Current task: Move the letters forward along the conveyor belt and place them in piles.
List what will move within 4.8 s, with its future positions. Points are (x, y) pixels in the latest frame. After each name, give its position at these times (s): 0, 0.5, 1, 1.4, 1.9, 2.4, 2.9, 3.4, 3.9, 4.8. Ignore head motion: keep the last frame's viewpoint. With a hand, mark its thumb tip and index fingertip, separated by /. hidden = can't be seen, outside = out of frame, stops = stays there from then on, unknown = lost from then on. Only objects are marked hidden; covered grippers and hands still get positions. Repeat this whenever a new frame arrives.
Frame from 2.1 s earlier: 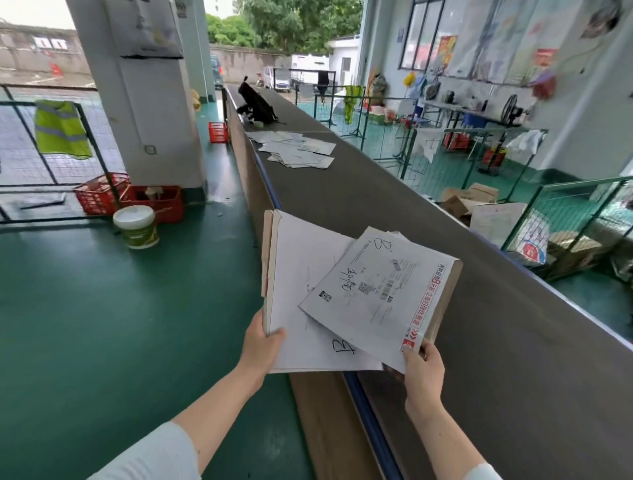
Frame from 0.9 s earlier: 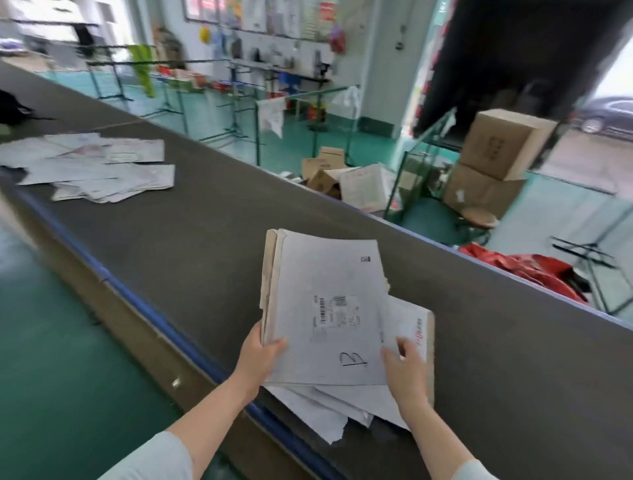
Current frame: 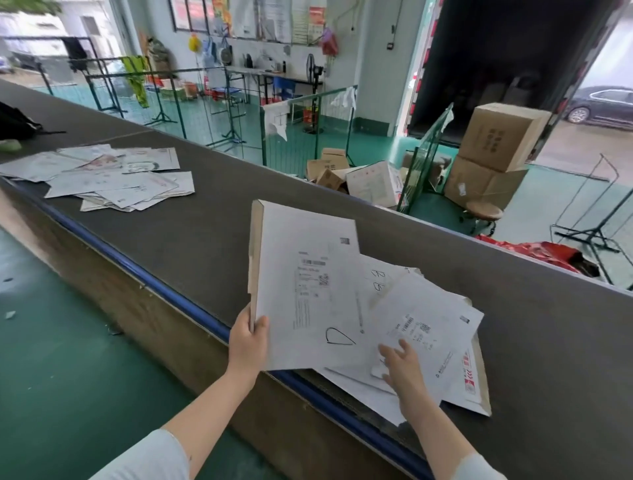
plain white envelope marked B: (420, 332) (466, 349) stops
plain white envelope marked D: (305, 287) (503, 371) outside hidden hidden hidden hidden hidden hidden hidden
left hand: (266, 314)/(267, 303) (436, 379)/(437, 379) outside unknown
right hand: (379, 347)/(397, 339) (568, 475)/(564, 461) unknown

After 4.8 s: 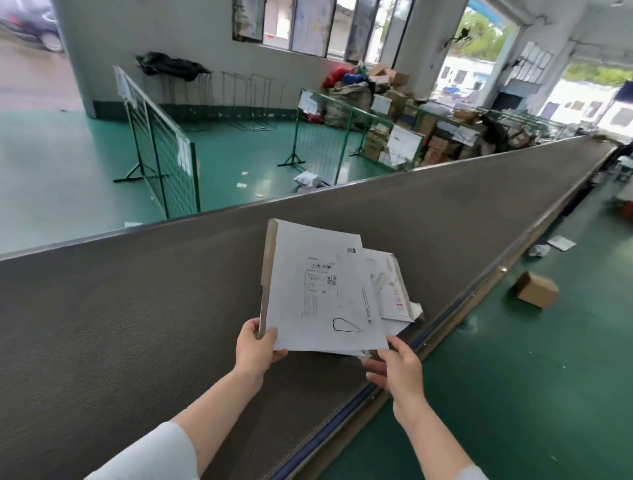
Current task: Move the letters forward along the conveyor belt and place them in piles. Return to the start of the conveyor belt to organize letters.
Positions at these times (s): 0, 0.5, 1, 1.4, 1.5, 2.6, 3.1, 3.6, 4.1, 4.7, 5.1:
plain white envelope marked D: (318, 289) (293, 270) (293, 270) (293, 270) (293, 270) hidden hidden hidden hidden hidden hidden
left hand: (274, 328)/(268, 321) (286, 320)/(256, 313) (242, 350)/(225, 353) outside outside unknown
right hand: (382, 352)/(387, 335) (364, 297)/(359, 293) (294, 315)/(286, 312) (197, 413)/(182, 411) (151, 475)/(135, 474) unknown

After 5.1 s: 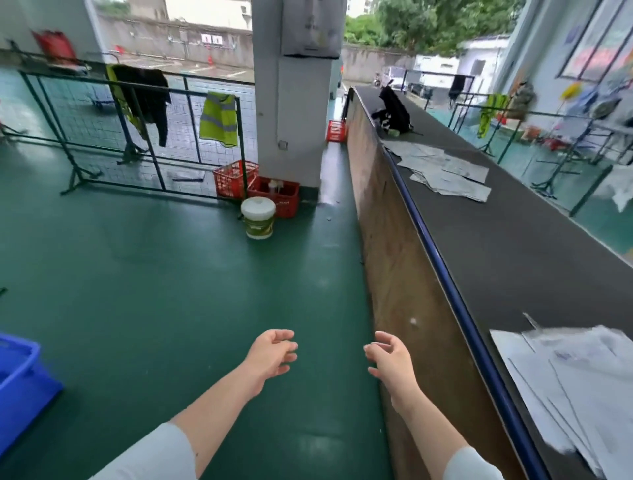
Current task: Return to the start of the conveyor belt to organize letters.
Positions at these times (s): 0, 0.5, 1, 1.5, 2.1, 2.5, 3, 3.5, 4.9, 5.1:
envelope marked B with handwritten Chinese characters: hidden hidden (423, 167) (423, 167) (423, 167) (421, 169) (421, 169) (433, 179) stops
left hand: (293, 344)/(293, 335) (311, 221)/(311, 220) (357, 177)/(358, 177) (386, 158)/(386, 158) (414, 154)/(416, 156) (421, 158)/(423, 158) (418, 158)/(419, 159) (421, 166)/(417, 168) (444, 164)/(444, 163) (448, 164)/(447, 165)
right hand: (367, 346)/(373, 334) (352, 225)/(356, 222) (385, 184)/(390, 184) (409, 162)/(413, 162) (426, 163)/(432, 169) (425, 168)/(430, 177) (428, 167)/(430, 168) (451, 171)/(457, 174) (453, 179)/(462, 182) (454, 179)/(461, 182)

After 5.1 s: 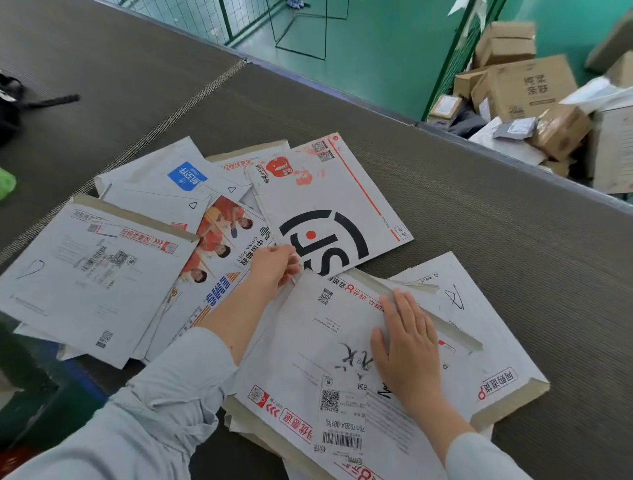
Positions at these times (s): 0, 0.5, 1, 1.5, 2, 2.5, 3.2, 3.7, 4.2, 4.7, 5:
SF logo envelope marked B: (326, 208) (327, 207) (310, 196) (332, 192) (432, 338) (362, 374) (361, 366) (362, 369) (365, 375) (397, 400) (438, 348)
left hand: (292, 250)/(292, 253) (295, 237)/(293, 243) (275, 195)/(273, 192) (284, 238)/(294, 232) (317, 390)/(341, 402) (269, 451)/(283, 457) (287, 406)/(289, 399) (284, 402)/(282, 385) (286, 402)/(283, 383) (303, 402)/(297, 386) (337, 356)/(344, 344)
right hand: (380, 328)/(388, 299) (381, 327)/(388, 299) (380, 327)/(386, 295) (407, 317)/(420, 292) (500, 383)/(519, 377) outside/(438, 452) (376, 381)/(409, 332) (383, 290)/(395, 275) (382, 330)/(397, 310) (439, 419)/(443, 382) (554, 478)/(560, 421)

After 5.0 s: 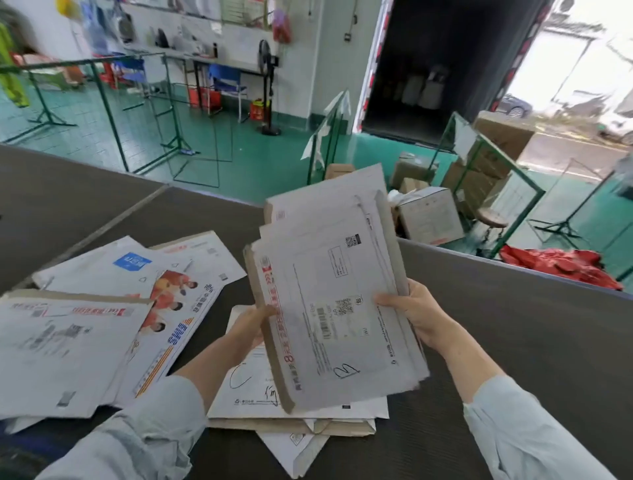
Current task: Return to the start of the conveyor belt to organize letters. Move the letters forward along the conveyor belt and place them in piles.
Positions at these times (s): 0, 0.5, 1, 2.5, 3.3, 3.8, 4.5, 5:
SF logo envelope marked B: (336, 312) (347, 306) (351, 340) outside outside hidden outside outside
left hand: (282, 310)/(284, 311) (292, 284)/(290, 274) (307, 312)/(308, 311) outside outside outside outside outside
right hand: (374, 302)/(374, 288) (387, 318)/(387, 300) (405, 330)/(406, 343) unknown

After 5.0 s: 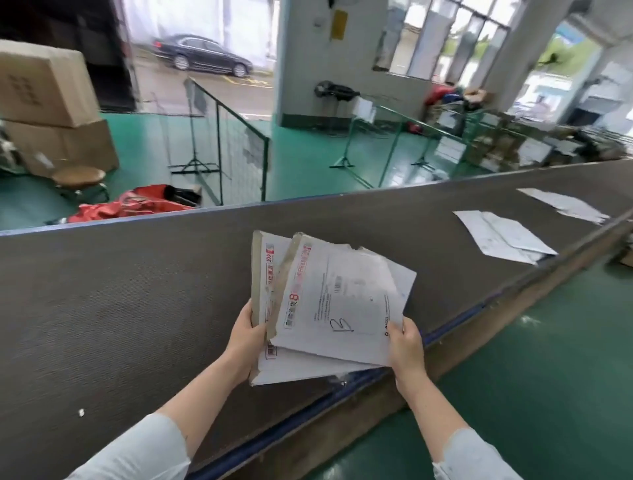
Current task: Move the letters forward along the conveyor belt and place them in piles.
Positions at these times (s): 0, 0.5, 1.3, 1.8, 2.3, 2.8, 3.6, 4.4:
envelope marked B with handwritten Chinese characters: hidden (235, 253) (260, 276) (264, 311) (342, 284) (348, 282) stops
SF logo envelope marked B: (336, 299) (356, 289) (360, 283) (360, 283) (360, 283) (360, 283) hidden hidden
envelope marked C and 2064: hidden hidden hidden hidden (260, 323) (248, 324) (367, 252) (594, 295)
red-striped envelope marked C: hidden hidden hidden hidden hidden hidden (311, 296) (524, 299)
left hand: (280, 315)/(269, 296) (226, 266)/(214, 240) (240, 274)/(230, 258) (230, 331)/(229, 326) (226, 359)/(229, 354) (206, 357)/(208, 357) (295, 290)/(294, 284) (502, 297)/(503, 297)
right hand: (393, 324)/(384, 318) (340, 299)/(344, 286) (314, 288)/(314, 281) (310, 305)/(305, 305) (329, 305)/(329, 310) (298, 337)/(291, 334) (381, 294)/(381, 294) (602, 331)/(599, 326)

